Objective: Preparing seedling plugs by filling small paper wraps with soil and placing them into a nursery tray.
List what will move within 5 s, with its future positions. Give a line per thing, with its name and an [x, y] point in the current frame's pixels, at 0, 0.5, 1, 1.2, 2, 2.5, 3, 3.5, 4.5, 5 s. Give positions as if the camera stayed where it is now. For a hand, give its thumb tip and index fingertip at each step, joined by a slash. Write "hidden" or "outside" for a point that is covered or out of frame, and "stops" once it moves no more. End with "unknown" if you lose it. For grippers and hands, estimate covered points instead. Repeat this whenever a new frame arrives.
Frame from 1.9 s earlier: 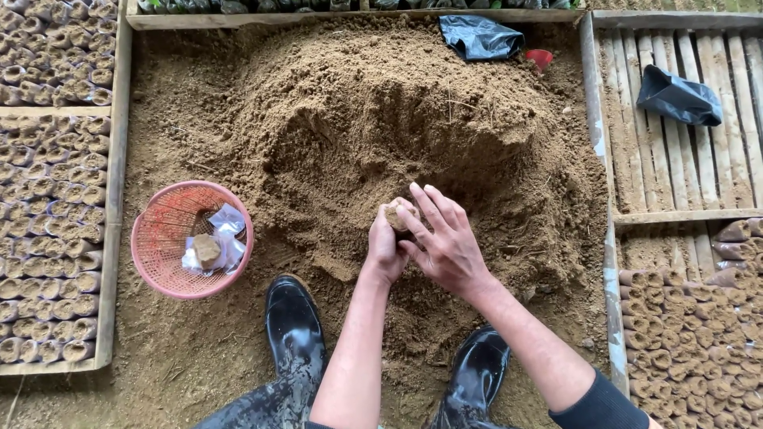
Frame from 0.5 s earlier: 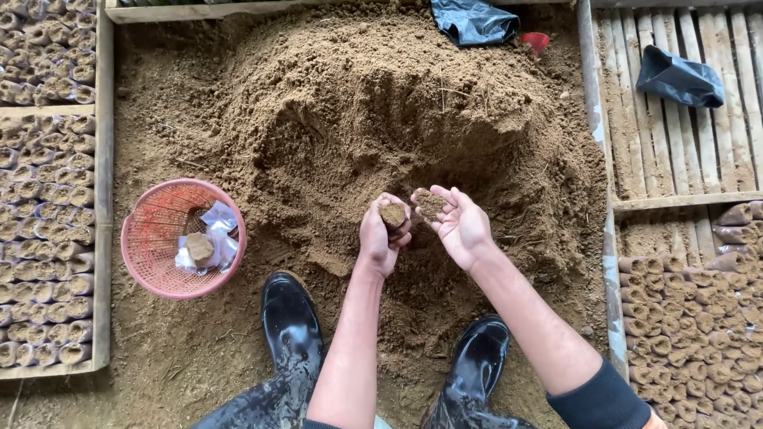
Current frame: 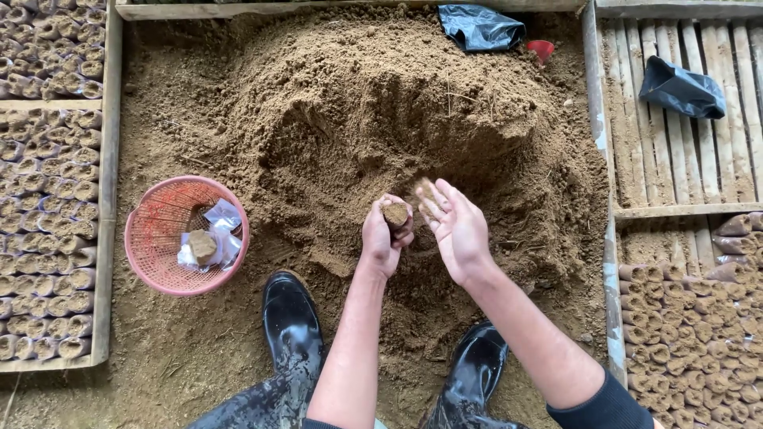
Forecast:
left hand: [389, 203]/[399, 209] [389, 199]/[406, 202] [390, 200]/[407, 208] [386, 200]/[405, 210] [386, 199]/[408, 214] [389, 201]/[411, 215] [386, 200]/[405, 211] [387, 199]/[409, 211] [372, 204]/[406, 213] [379, 197]/[417, 186]
right hand: [451, 190]/[438, 183] [393, 237]/[388, 201] [400, 230]/[393, 197] [397, 234]/[388, 203] [400, 233]/[390, 207] [400, 236]/[396, 207] [396, 234]/[394, 204] [396, 234]/[391, 206] [391, 236]/[385, 206] [400, 242]/[400, 206]

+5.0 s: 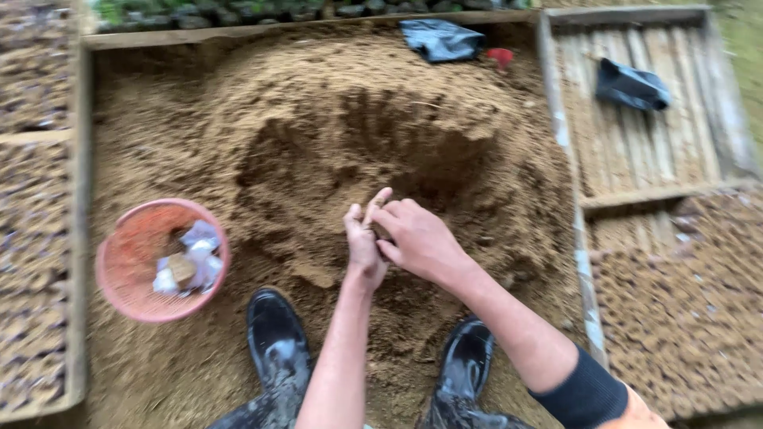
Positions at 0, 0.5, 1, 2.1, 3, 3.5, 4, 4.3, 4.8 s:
soil-filled seedling plug: [376, 226] [406, 230] [608, 188] [665, 255] [671, 250] [676, 250] [683, 248] [692, 245] hidden
left hand: [354, 204]/[391, 190] [378, 198]/[421, 222] [394, 207]/[406, 228] [369, 187]/[380, 204] [367, 187]/[378, 203] [369, 184]/[381, 202] [371, 181]/[383, 198] [362, 178]/[378, 195] [349, 194]/[370, 213]
right hand: [379, 246]/[375, 210] [404, 245]/[407, 224] [586, 202]/[581, 188] [649, 250]/[651, 249] [653, 250]/[658, 241] [669, 253]/[682, 240] [665, 253]/[666, 250] [683, 239]/[680, 241] [487, 207]/[489, 186]

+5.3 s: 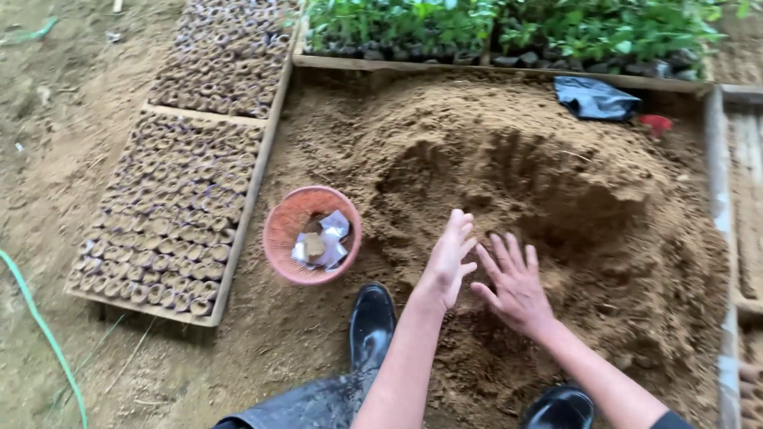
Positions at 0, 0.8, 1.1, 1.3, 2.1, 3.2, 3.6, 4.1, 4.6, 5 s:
small tan stone: [314, 244] hidden hidden hidden hidden [295, 214] hidden hidden hidden [301, 232]
left hand: [452, 207]/[470, 214] [328, 234]/[318, 217] [326, 235]/[319, 224] [326, 230]/[321, 221] [322, 254]/[310, 208] [314, 228]/[296, 196] [312, 245]/[306, 224] [329, 227]/[315, 214] [338, 213]/[324, 205] [322, 201]/[313, 197]
right hand: [470, 287]/[478, 248] [468, 258]/[472, 227] stops

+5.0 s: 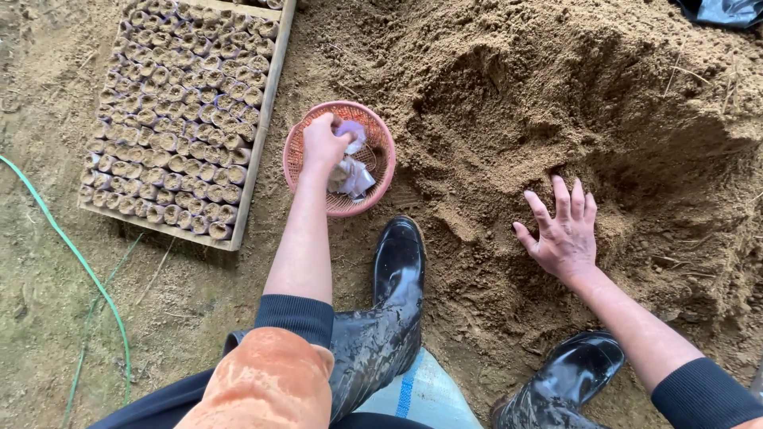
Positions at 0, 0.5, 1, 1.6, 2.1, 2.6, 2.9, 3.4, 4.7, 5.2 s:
small clear plastic wrap: hidden hidden hidden hidden [340, 152] [514, 160] [558, 188] [619, 183] [559, 192] [558, 194]
left hand: [360, 140]/[350, 134] [356, 189]/[352, 183] [360, 175]/[360, 159] [368, 170]/[368, 161] [351, 140]/[350, 142] [519, 146]/[524, 141] [569, 172]/[570, 166] [639, 164]/[630, 174] [569, 137]/[560, 156] [572, 179]/[564, 144]
right hand: [516, 222]/[530, 193] [517, 221]/[529, 192] [517, 220]/[529, 192] [516, 221]/[529, 191] [515, 221]/[529, 191] [515, 221]/[529, 193] [552, 205]/[556, 183] [615, 187]/[613, 185] [569, 192]/[569, 195] [557, 201]/[562, 190]

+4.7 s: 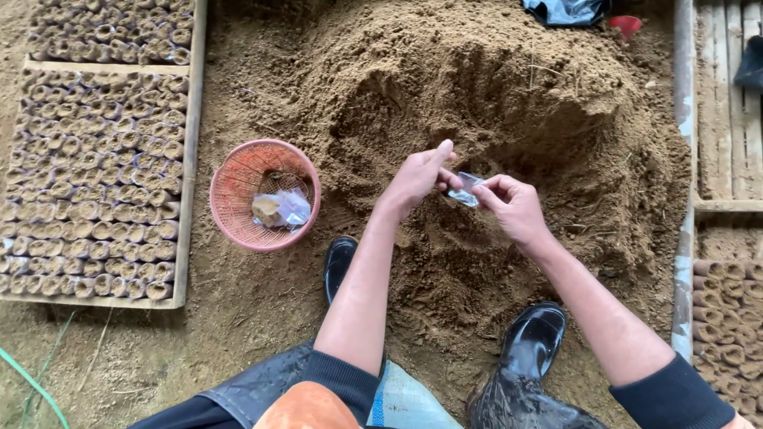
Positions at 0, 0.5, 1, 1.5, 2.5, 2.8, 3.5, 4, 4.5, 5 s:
small clear plastic wrap: [465, 189] [465, 191] [468, 183] [478, 186] [446, 162] [461, 180] [475, 198] [477, 196] [477, 198] [470, 199]
left hand: [456, 141]/[460, 158] [472, 176]/[461, 147] [473, 175]/[465, 143] [491, 179]/[486, 140] [444, 150]/[432, 108] [464, 190]/[474, 183] [482, 216]/[487, 206] [482, 227]/[485, 216] [478, 221]/[482, 217] [477, 214]/[483, 207]
right hand: [474, 188]/[476, 191] [465, 198]/[467, 188] [469, 190]/[478, 167] [459, 205]/[476, 159] [498, 197]/[484, 182] [490, 193]/[493, 172] [501, 209]/[470, 187] [504, 236]/[511, 180] [501, 219]/[495, 190] [504, 221]/[465, 188]

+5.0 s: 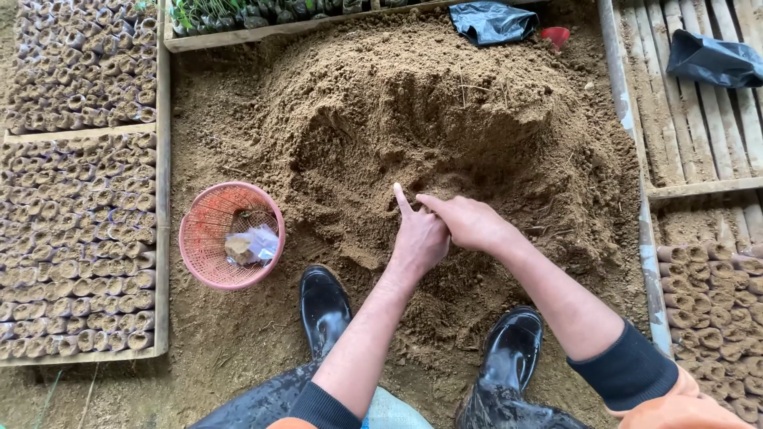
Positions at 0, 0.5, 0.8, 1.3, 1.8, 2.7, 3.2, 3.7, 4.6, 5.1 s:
left hand: [439, 228]/[445, 221] [446, 233]/[445, 229] [439, 234]/[445, 231] [437, 231]/[448, 225] [435, 233]/[444, 230] [435, 233]/[444, 220] [433, 231]/[439, 222] [424, 216]/[428, 221] [441, 234]/[446, 222] [417, 224]/[422, 229]
right hand: [459, 232]/[420, 206] [458, 232]/[440, 190] [461, 222]/[452, 203] [454, 224]/[424, 209] [467, 212]/[441, 190] [445, 226]/[420, 194] [459, 230]/[412, 195] [441, 237]/[442, 197] [454, 235]/[414, 206] [436, 252]/[446, 201]

